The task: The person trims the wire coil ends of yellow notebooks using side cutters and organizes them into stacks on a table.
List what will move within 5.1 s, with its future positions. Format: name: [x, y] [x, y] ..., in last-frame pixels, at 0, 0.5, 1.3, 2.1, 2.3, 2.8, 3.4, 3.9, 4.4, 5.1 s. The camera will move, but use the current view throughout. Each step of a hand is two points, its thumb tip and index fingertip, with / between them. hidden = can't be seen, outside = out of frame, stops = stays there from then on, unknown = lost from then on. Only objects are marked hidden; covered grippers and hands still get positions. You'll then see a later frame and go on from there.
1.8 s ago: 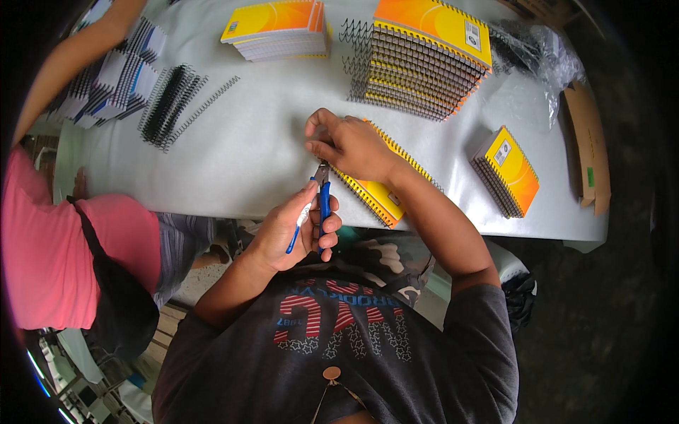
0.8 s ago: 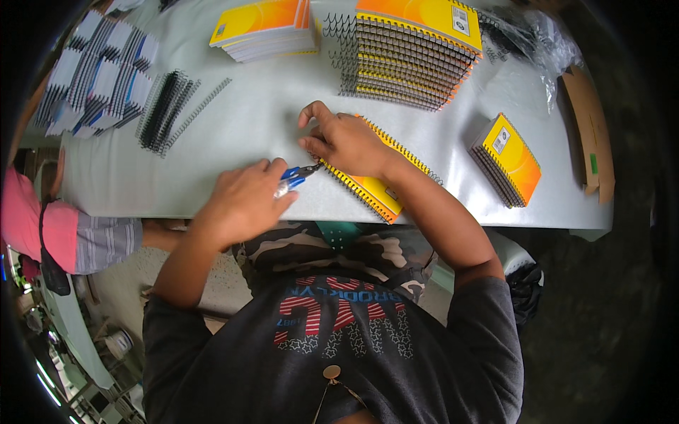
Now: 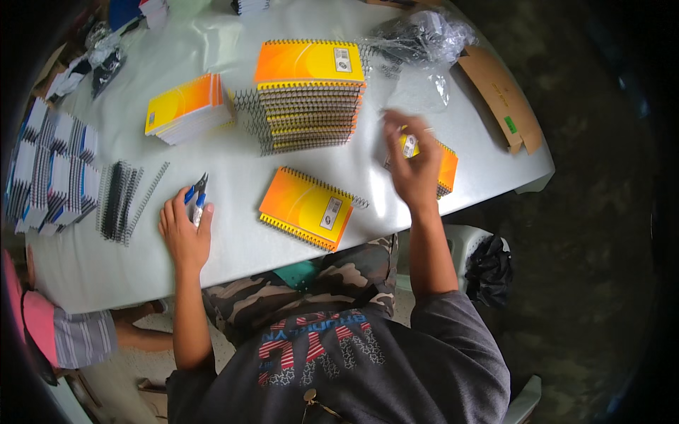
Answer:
blue-handled side cutters: [198, 195] [255, 199] [251, 218] [262, 256] [263, 252] [261, 251] [257, 250] [225, 250] [197, 196] [201, 192]
yellow spiral notebook: [308, 208] [295, 215] [299, 198] [296, 204] [296, 204] [298, 204] [300, 204] [304, 201] [324, 196] [299, 202]
yellow spiral notebook: [299, 232] [291, 253] [302, 231] [297, 227] [298, 227] [300, 228] [301, 226] hidden hidden [299, 197]
left hand: [208, 206]/[186, 189] [269, 210]/[259, 199] [267, 227]/[257, 213] [246, 249]/[281, 252] [249, 243]/[281, 251] [247, 240]/[280, 248] [241, 239]/[275, 256] [232, 258]/[219, 247] [211, 207]/[188, 190] [212, 207]/[190, 189]
right hand: [380, 136]/[387, 113] [319, 252]/[323, 217] [333, 213]/[339, 174] [230, 215]/[230, 209] [228, 218]/[231, 212] [235, 225]/[241, 214] [229, 214]/[238, 207] [235, 212]/[233, 205] [246, 235]/[255, 221] [318, 235]/[313, 208]

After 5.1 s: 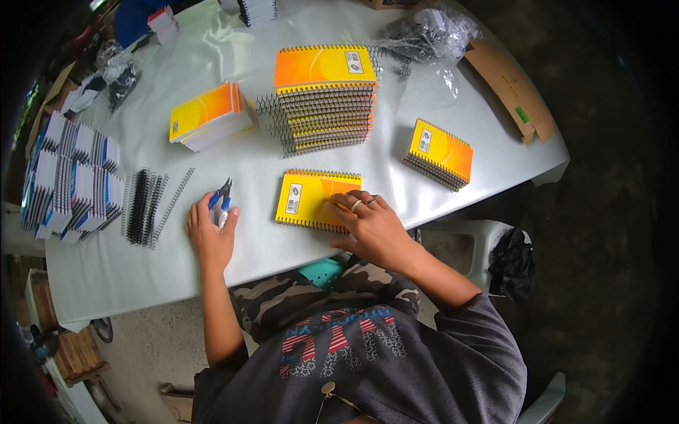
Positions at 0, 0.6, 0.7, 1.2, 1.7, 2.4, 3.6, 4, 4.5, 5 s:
blue-handled side cutters: [223, 198] [218, 200] [214, 202] [214, 201] [214, 201] [214, 202] [218, 203] [222, 202] [221, 205] [195, 200]
yellow spiral notebook: [318, 200] [473, 124] [469, 155] [450, 140] [435, 143] [439, 144] hidden hidden hidden hidden
yellow spiral notebook: [311, 224] [311, 224] [311, 224] [311, 224] [311, 224] [320, 196] [440, 144] stops
small bunch of yellow spiral notebooks: [325, 67] [325, 67] [325, 67] [325, 67] [325, 67] [325, 67] [325, 67] [328, 62] [328, 85] [347, 209]
left hand: [235, 211]/[211, 196] [230, 212]/[208, 196] [229, 211]/[207, 195] [225, 212]/[204, 197] [228, 212]/[206, 197] [229, 212]/[207, 196] [232, 214]/[210, 198] [232, 215]/[210, 197] [235, 215]/[212, 199] [205, 211]/[200, 190]
right hand: [338, 230]/[332, 205] [488, 148]/[492, 140] [482, 146]/[483, 141] [455, 120]/[451, 120] [436, 127]/[427, 123] [341, 190]/[333, 169] [375, 143]/[361, 122] [278, 103]/[270, 87] [278, 131]/[275, 115] [296, 241]/[295, 225]

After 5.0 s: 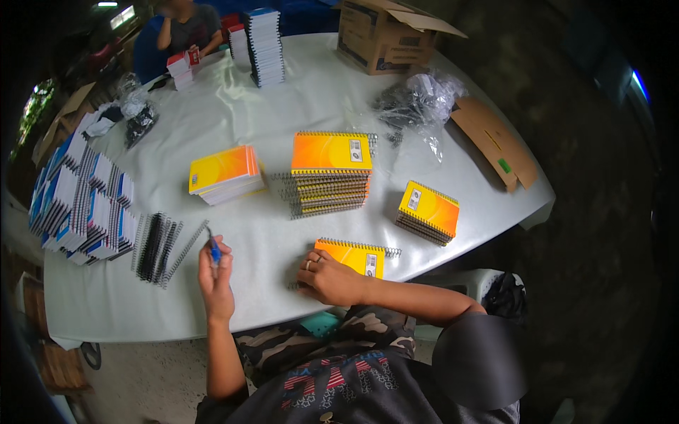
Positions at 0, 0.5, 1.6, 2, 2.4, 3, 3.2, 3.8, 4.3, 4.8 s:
blue-handled side cutters: [214, 248] [266, 292] [306, 310] [304, 309] [301, 310] [301, 306] [301, 303] [297, 300] [297, 299] [288, 298]
left hand: [224, 259]/[219, 240] [249, 285]/[278, 282] [298, 304]/[320, 315] [292, 304]/[318, 314] [297, 308]/[307, 322] [290, 302]/[321, 315] [288, 298]/[320, 310] [287, 291]/[312, 305] [285, 289]/[312, 303] [272, 288]/[303, 306]
right hand: [301, 294]/[301, 279] [293, 287]/[290, 278] [293, 283]/[289, 275] [293, 281]/[289, 274] [293, 280]/[289, 273] [288, 276]/[290, 272] [286, 273]/[286, 267] [284, 271]/[284, 262] [285, 269]/[284, 260] [283, 267]/[282, 255]

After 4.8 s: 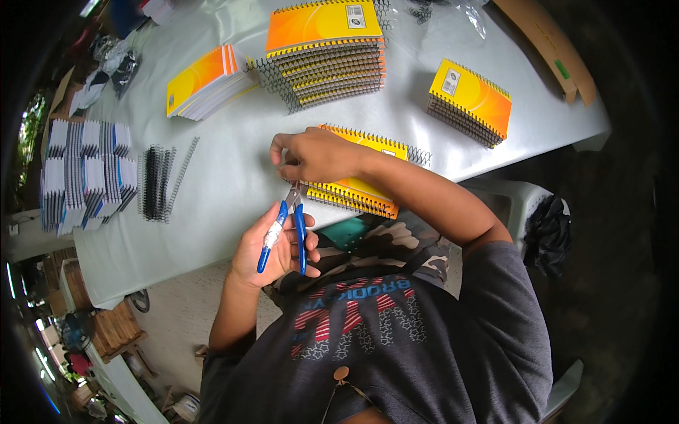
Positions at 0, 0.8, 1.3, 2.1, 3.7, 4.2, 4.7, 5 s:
blue-handled side cutters: [291, 212] [242, 208] [223, 182] [277, 139] [294, 227] [298, 217] [294, 216] [291, 217]
small bunch of yellow spiral notebooks: [358, 170] [354, 169] [361, 166] [338, 172] stops
left hand: [271, 202]/[310, 220] [254, 216]/[256, 207] [239, 180]/[227, 169] [294, 154]/[284, 146] [278, 228]/[318, 221] [285, 218]/[325, 215] [278, 213]/[318, 212] [278, 211]/[311, 216]
right hand: [282, 174]/[281, 159] [281, 171]/[276, 155] outside [364, 214]/[362, 175] [279, 188]/[265, 181] [271, 192]/[271, 182] [270, 192]/[271, 184] unknown

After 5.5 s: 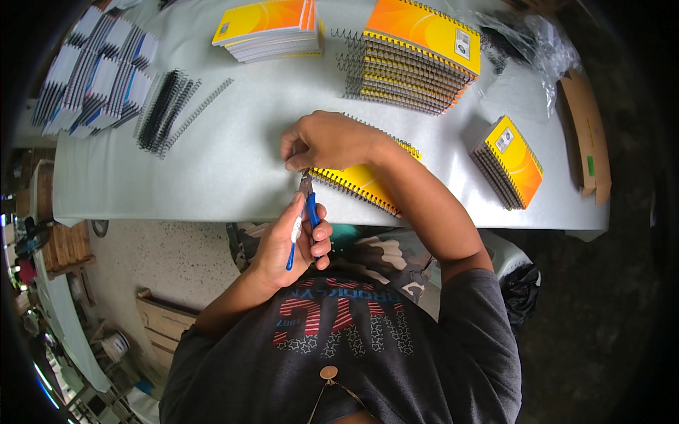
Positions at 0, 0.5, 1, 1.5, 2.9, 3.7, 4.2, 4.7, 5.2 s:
blue-handled side cutters: [304, 204] [314, 208] [315, 210] [308, 207] [297, 205] [251, 184] [201, 133] [204, 126] [208, 119]
small bunch of yellow spiral notebooks: [365, 171] [366, 171] [366, 171] [365, 171] [364, 172] [371, 178] [371, 181] [380, 168] [379, 161]
left hand: [288, 194]/[321, 213] [298, 198]/[341, 217] [298, 196]/[338, 218] [286, 193]/[325, 218] [280, 193]/[319, 220] [255, 199]/[246, 170] [212, 136]/[191, 127] [216, 128]/[195, 125] [218, 124]/[197, 122]
right hand: [294, 168]/[294, 159] [294, 170]/[295, 160] [293, 170]/[294, 160] [292, 170]/[293, 161] [292, 170]/[294, 161] [300, 165]/[300, 157] [304, 172]/[304, 162] [320, 159]/[319, 153] [325, 153]/[322, 147]

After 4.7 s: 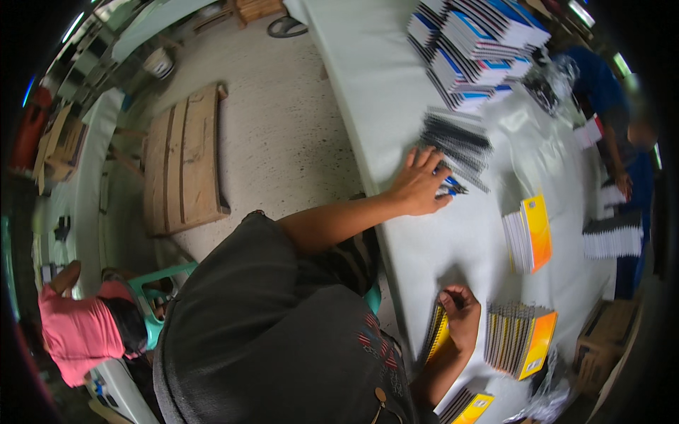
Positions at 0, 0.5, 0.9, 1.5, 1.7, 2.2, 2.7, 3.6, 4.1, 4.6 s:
blue-handled side cutters: [448, 183] [453, 186] [455, 187] [451, 188] [449, 188] [452, 188] [447, 193] [475, 222] [477, 218] [476, 214]
small bunch of yellow spiral notebooks: [440, 333] [443, 329] [448, 327] [459, 309] [458, 305] [465, 306] [458, 324] [452, 332] stops
left hand: [448, 198]/[446, 172] [452, 198]/[448, 172] [452, 199]/[450, 171] [448, 208]/[445, 179] [450, 207]/[447, 186] [452, 211]/[446, 187] [439, 210]/[442, 189] [458, 226]/[477, 209] [460, 221]/[475, 204] [456, 221]/[469, 208]
right hand: [442, 295]/[445, 292] [445, 296]/[448, 291] [447, 296]/[449, 289] [453, 285]/[452, 280] [449, 281]/[447, 278] [454, 271]/[451, 265] [463, 274]/[465, 272] [484, 398]/[491, 393] [465, 359]/[484, 350] [452, 341]/[466, 340]

